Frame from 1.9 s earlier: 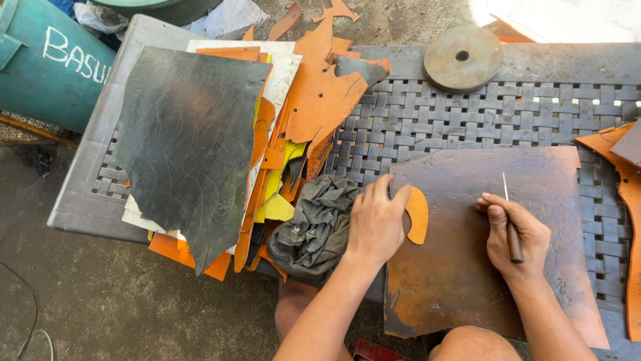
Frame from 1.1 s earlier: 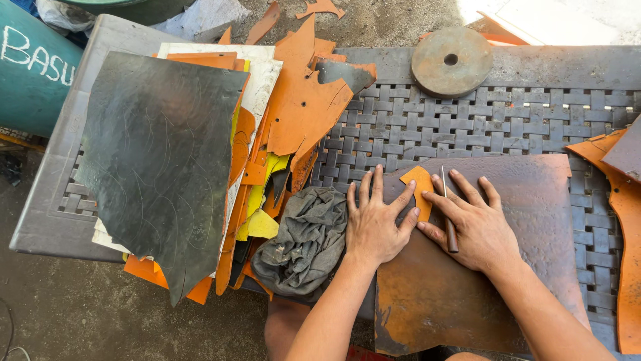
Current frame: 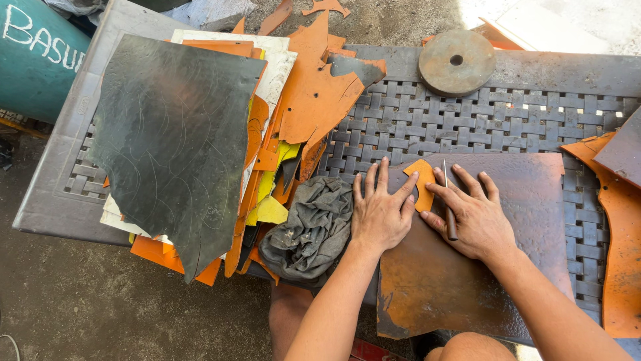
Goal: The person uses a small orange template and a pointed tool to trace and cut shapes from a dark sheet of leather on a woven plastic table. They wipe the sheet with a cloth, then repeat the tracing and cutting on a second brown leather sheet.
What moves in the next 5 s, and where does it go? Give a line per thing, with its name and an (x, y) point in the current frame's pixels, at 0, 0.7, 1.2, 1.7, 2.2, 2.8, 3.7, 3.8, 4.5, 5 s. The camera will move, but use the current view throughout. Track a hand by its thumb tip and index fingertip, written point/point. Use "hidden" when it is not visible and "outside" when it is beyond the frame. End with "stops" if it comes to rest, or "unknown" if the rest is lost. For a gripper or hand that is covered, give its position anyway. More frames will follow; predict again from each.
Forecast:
wooden-handled awl: (449, 205) (449, 205) (449, 205) (449, 206) (448, 206) (497, 160) (462, 134) (461, 131) (460, 223) (440, 264)
left hand: (410, 199)/(417, 172) (404, 200)/(416, 172) (408, 199)/(417, 172) (407, 199)/(417, 173) (415, 199)/(416, 172) (413, 199)/(417, 181) (410, 200)/(421, 177) (410, 200)/(421, 177) (414, 196)/(421, 179) (426, 190)/(426, 192)
right hand: (424, 215)/(430, 184) (424, 215)/(431, 185) (424, 215)/(431, 185) (424, 215)/(430, 186) (424, 216)/(430, 187) (467, 145)/(451, 156) (439, 128)/(435, 148) (437, 128)/(434, 148) (443, 199)/(449, 216) (424, 245)/(425, 233)

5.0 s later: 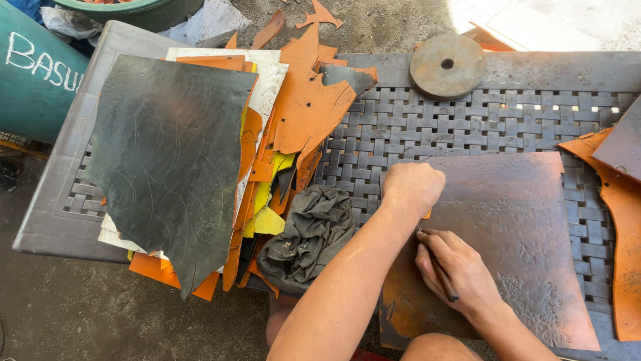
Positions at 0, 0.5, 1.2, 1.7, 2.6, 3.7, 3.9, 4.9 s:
small curved orange template: (424, 196) (421, 194) (418, 191) (422, 203) (423, 196) (418, 234) (433, 242) (444, 181)
wooden-handled awl: (439, 269) (428, 261) (459, 146) (420, 166) (425, 140) (531, 238) (526, 238) (471, 209)
left hand: (422, 194)/(423, 196) (426, 192)/(428, 193) (457, 213)/(446, 205) (454, 222)/(446, 220) (449, 224)/(443, 221) (404, 260)/(393, 238) (398, 242)/(402, 226) (435, 201)/(434, 172)
right hand: (422, 250)/(422, 237) (416, 245)/(420, 231) (428, 149)/(429, 167) (398, 180)/(409, 191) (401, 145)/(407, 160) (507, 214)/(499, 214) (506, 213)/(500, 209) (449, 210)/(449, 189)

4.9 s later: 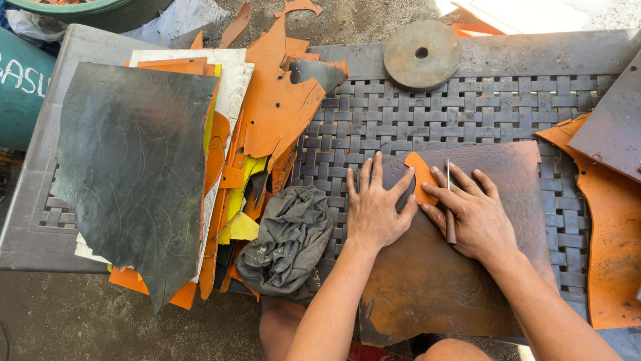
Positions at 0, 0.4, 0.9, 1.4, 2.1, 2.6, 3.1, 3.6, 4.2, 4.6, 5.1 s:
wooden-handled awl: (450, 206) (450, 204) (450, 205) (449, 204) (485, 151) (463, 140) (467, 213) (472, 236) (462, 230) (466, 230) (448, 137)
left hand: (413, 199)/(412, 169) (413, 198)/(412, 169) (405, 195)/(412, 166) (398, 194)/(411, 165) (410, 195)/(420, 171) (410, 194)/(423, 170) (412, 193)/(423, 167) (419, 186)/(418, 185) (422, 187)/(421, 183) (425, 188)/(425, 185) (462, 204)/(451, 195)
right hand: (428, 207)/(428, 186) (428, 207)/(427, 185) (427, 206)/(426, 185) (427, 207)/(425, 185) (464, 135)/(444, 142) (435, 132)/(428, 147) (446, 188)/(455, 201) (452, 211)/(438, 217) (433, 206)/(436, 221) (451, 203)/(463, 218) (414, 142)/(418, 163)

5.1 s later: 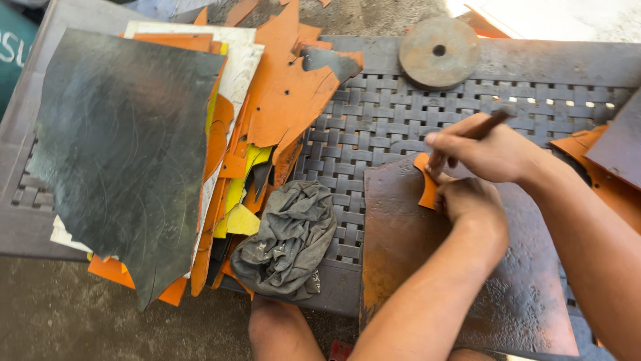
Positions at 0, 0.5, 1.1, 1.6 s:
wooden-handled awl: (471, 135) (428, 152) (411, 157) (425, 119)
right hand: (434, 138)/(435, 161) (403, 168)/(417, 181) (392, 159)/(411, 158) (400, 131)/(418, 149)

